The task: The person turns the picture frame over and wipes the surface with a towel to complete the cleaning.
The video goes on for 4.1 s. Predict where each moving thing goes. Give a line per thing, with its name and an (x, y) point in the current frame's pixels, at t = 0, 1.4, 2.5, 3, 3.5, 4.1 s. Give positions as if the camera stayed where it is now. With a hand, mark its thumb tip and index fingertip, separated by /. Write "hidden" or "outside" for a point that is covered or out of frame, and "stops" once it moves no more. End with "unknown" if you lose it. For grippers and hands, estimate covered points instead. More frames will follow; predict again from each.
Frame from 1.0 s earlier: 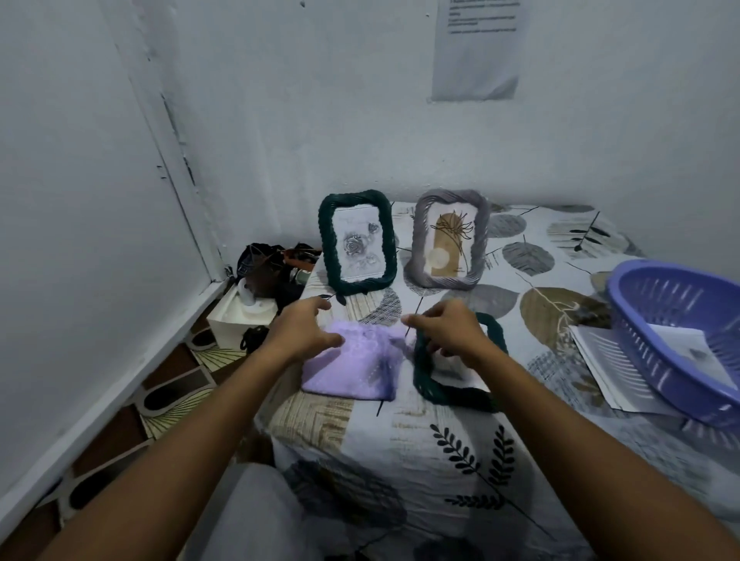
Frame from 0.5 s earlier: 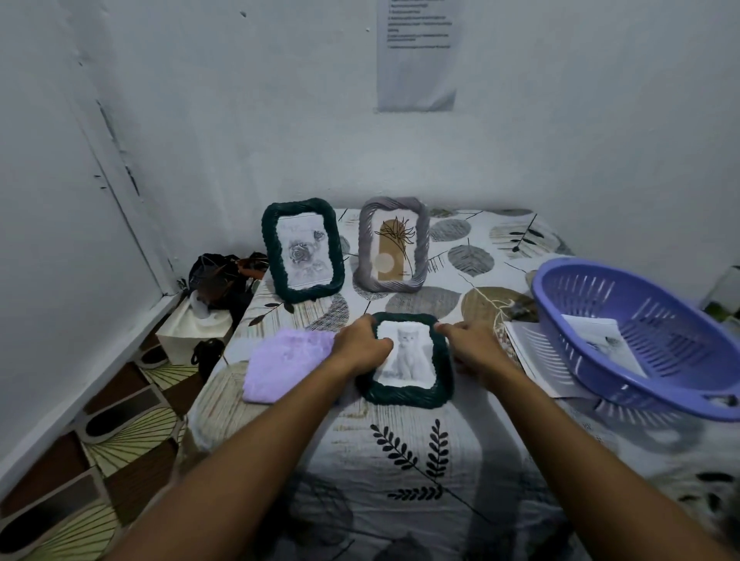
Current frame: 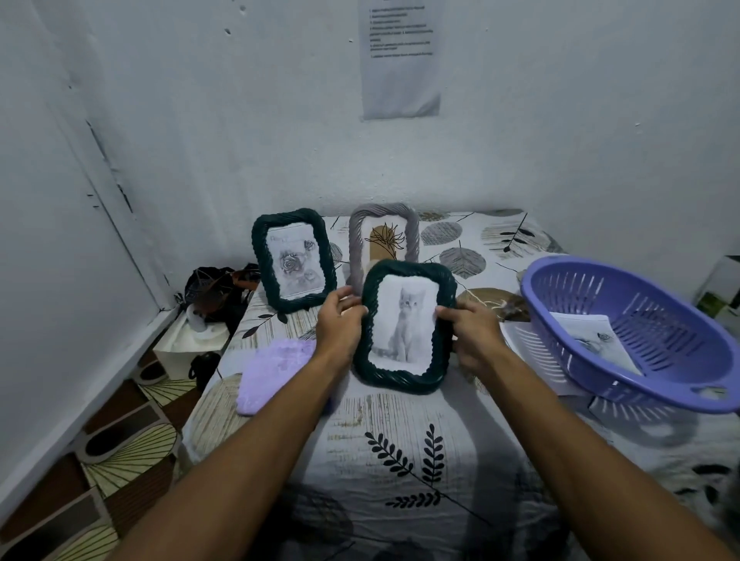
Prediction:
green picture frame with cat drawing: (405, 326) (475, 253) (474, 258) (474, 256) (473, 257) (477, 252)
left hand: (361, 310)/(356, 290) (444, 214)/(459, 230) (449, 212)/(460, 235) (452, 207)/(459, 233) (450, 211)/(449, 221) (481, 319)/(484, 318)
right hand: (436, 314)/(434, 305) (508, 206)/(500, 218) (505, 213)/(498, 233) (506, 214)/(501, 235) (505, 215)/(500, 237) (529, 285)/(533, 274)

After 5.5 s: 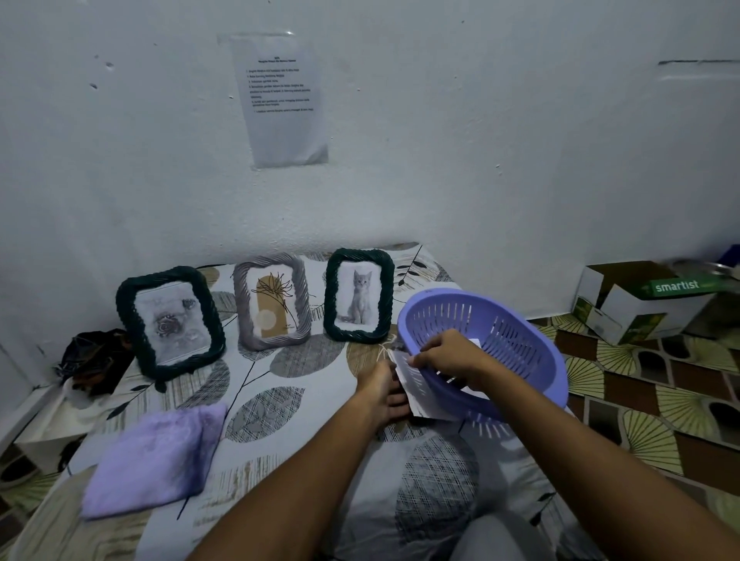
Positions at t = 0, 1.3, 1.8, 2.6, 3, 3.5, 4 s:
stack of white paper prints: (423, 387) (307, 381) (283, 394) (383, 332) (468, 340) (463, 365) (464, 366)
left hand: (402, 368)/(414, 373) (282, 404)/(280, 384) (277, 358)/(296, 370) (363, 336)/(367, 322) (410, 347)/(404, 338) (414, 352)/(403, 340) (414, 353)/(404, 341)
right hand: (409, 359)/(420, 365) (340, 333)/(344, 344) (289, 345)/(286, 374) (405, 329)/(402, 326) (482, 335)/(483, 331) (474, 356)/(485, 343) (527, 335)/(523, 334)

